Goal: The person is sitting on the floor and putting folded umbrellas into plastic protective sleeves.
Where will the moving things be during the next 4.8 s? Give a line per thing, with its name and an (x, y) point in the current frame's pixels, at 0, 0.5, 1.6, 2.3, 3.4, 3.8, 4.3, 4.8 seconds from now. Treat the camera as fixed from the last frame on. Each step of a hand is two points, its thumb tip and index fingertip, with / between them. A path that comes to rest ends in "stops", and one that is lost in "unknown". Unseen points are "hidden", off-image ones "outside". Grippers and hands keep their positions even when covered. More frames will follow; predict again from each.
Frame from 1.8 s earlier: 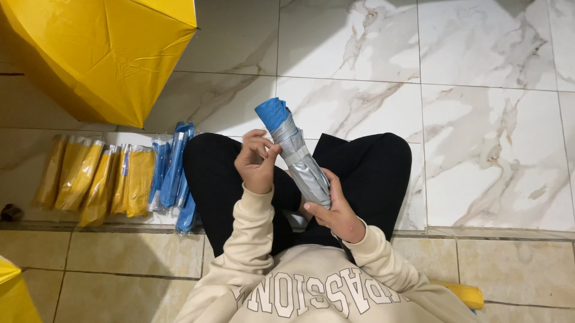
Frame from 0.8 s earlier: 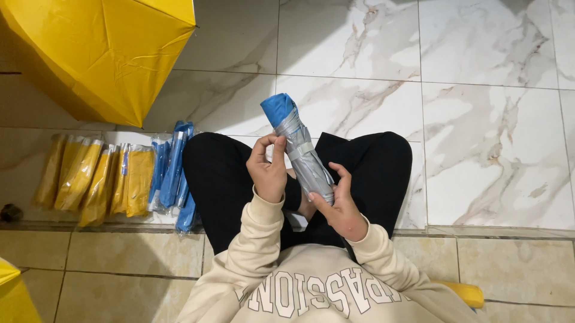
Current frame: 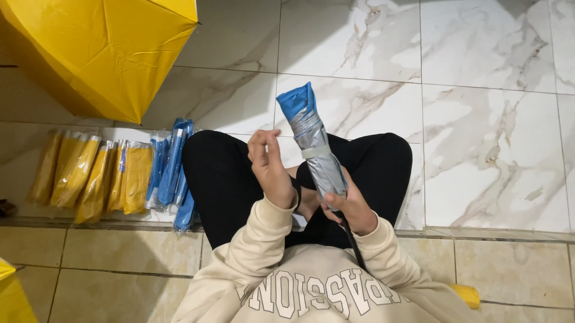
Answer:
left hand: (270, 137)/(279, 132) (302, 137)/(294, 136) (301, 134)/(295, 136) (292, 133)/(294, 141) (290, 139)/(290, 135) (305, 141)/(297, 140) (305, 144)/(298, 146) (297, 148)/(291, 149)

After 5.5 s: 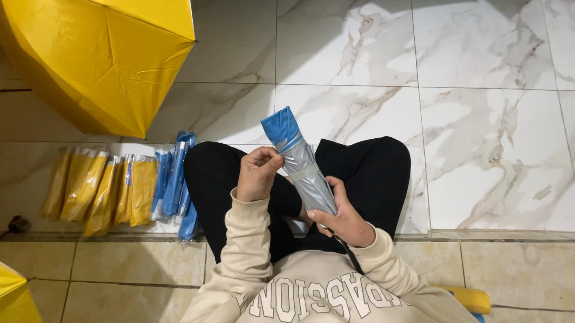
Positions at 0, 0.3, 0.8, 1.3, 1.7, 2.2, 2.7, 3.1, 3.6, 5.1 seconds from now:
folded blue and silver umbrella: (301, 164) (303, 163) (304, 163) (306, 164) (304, 166) (303, 165) (307, 162) (306, 163) (318, 158) (301, 166)
left hand: (284, 154)/(279, 156) (287, 153)/(282, 154) (290, 152)/(284, 152) (287, 150)/(286, 131) (277, 155)/(301, 142) (277, 150)/(311, 146) (284, 158)/(306, 148) (278, 144)/(318, 159) (282, 135)/(335, 153) (320, 182)/(308, 128)
right hand: (312, 213)/(322, 182) (312, 213)/(321, 180) (313, 214)/(314, 180) (326, 224)/(310, 178) (323, 201)/(310, 187) (315, 212)/(311, 188) (315, 210)/(317, 179) (313, 214)/(317, 181) (338, 194)/(317, 167) (318, 198)/(311, 206)

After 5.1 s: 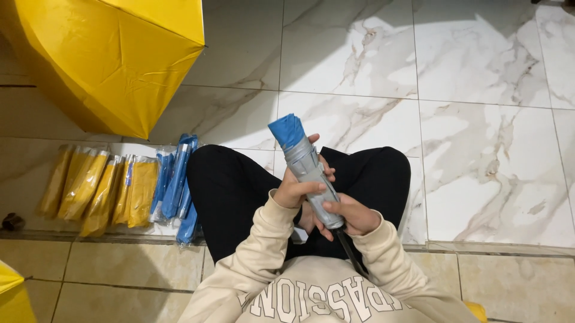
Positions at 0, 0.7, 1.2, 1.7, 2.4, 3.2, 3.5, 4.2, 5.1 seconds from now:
folded blue and silver umbrella: (307, 171) (312, 182) (326, 178) (326, 180) (321, 181) (313, 184) (307, 183) (306, 192) (330, 175)
left hand: (326, 188)/(316, 134) (324, 209)/(337, 153) (296, 142)/(289, 125) (292, 140)/(294, 132) (293, 136)/(291, 140) (288, 136)/(287, 144) (278, 140)/(279, 144) (266, 143)/(260, 123) (297, 134)/(300, 131)
right hand: (323, 204)/(315, 212) (339, 190)/(304, 219) (340, 207)/(317, 214) (340, 209)/(318, 221) (321, 212)/(326, 219) (307, 215)/(312, 199) (305, 216)/(309, 199) (326, 201)/(307, 200) (339, 198)/(335, 227)

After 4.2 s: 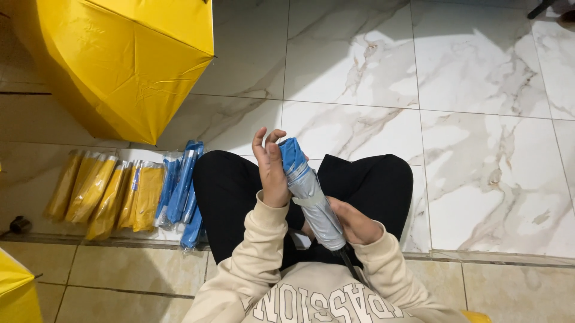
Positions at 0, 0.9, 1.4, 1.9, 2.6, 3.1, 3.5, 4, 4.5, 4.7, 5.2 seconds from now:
folded blue and silver umbrella: (310, 195) (333, 177) (323, 185) (313, 194) (293, 191) (304, 172) (291, 169) (295, 166) (300, 146) (292, 142) (275, 155)
left hand: (272, 146)/(266, 128) (301, 138)/(304, 135) (287, 140)/(289, 143) (259, 144)/(287, 132) (271, 138)/(269, 130) (306, 171)/(307, 156) (308, 159)/(299, 161) (329, 183)/(320, 173) (347, 191)/(336, 181) (340, 180)/(333, 161) (300, 154)/(295, 151)
right hand: (329, 205)/(310, 204) (342, 198)/(338, 227) (327, 213)/(332, 235) (318, 214)/(324, 238) (312, 234)/(319, 239) (308, 231)/(312, 228) (312, 226)/(311, 214) (313, 249)/(330, 235) (319, 221)/(331, 229) (330, 204)/(324, 219) (320, 212)/(323, 227)

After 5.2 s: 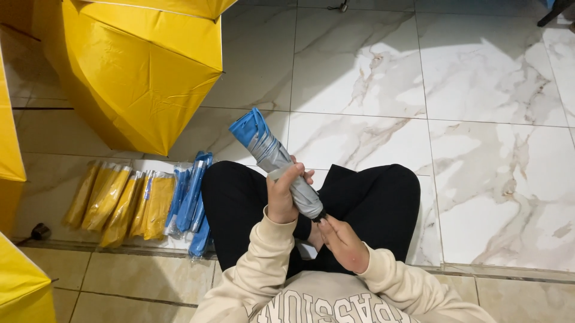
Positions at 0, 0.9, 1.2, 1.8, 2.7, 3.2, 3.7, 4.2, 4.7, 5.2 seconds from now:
folded blue and silver umbrella: (279, 166) (286, 160) (275, 157) (277, 158) (274, 154) (273, 159) (264, 168) (181, 176) (192, 184) (200, 188)
left hand: (301, 165)/(297, 162) (325, 195)/(317, 188) (316, 189)/(306, 187) (319, 193)/(311, 192) (316, 193)/(308, 197) (286, 192)/(303, 160) (301, 194)/(293, 194) (229, 179)/(219, 181) (234, 185)/(224, 188) (242, 188)/(232, 190)
right hand: (323, 222)/(326, 237) (325, 220)/(334, 236) (325, 224)/(319, 235) (325, 225)/(330, 241) (324, 224)/(329, 240) (324, 228)/(331, 244) (321, 232)/(330, 249) (409, 190)/(390, 183) (451, 192)/(411, 185) (452, 193)/(423, 171)

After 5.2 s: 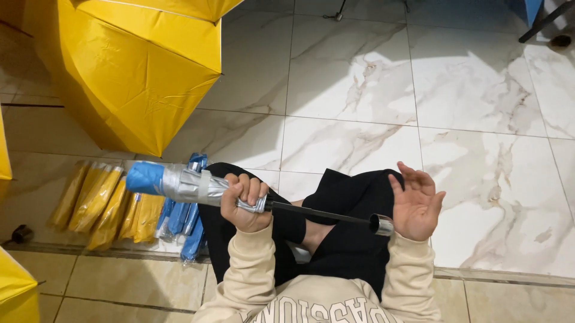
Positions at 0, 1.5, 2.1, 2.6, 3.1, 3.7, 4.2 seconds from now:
folded blue and silver umbrella: (199, 187) (297, 160) (288, 126) (289, 150) (278, 169) (337, 183) (380, 178)
blue umbrella sleeve in clear plastic: (181, 213) (181, 213) (181, 213) (283, 162) (287, 167) (320, 175) (350, 147)
left hand: (241, 187)/(232, 190) (320, 178)/(309, 168) (290, 154)/(277, 145) (290, 169)/(275, 159) (288, 198)/(272, 191) (315, 207)/(293, 171) (346, 193)/(314, 137)
right hand: (446, 195)/(419, 174) (328, 176)/(317, 154) (279, 122)/(273, 128) (278, 145)/(285, 152) (268, 178)/(272, 181) (322, 196)/(324, 181) (365, 194)/(354, 178)

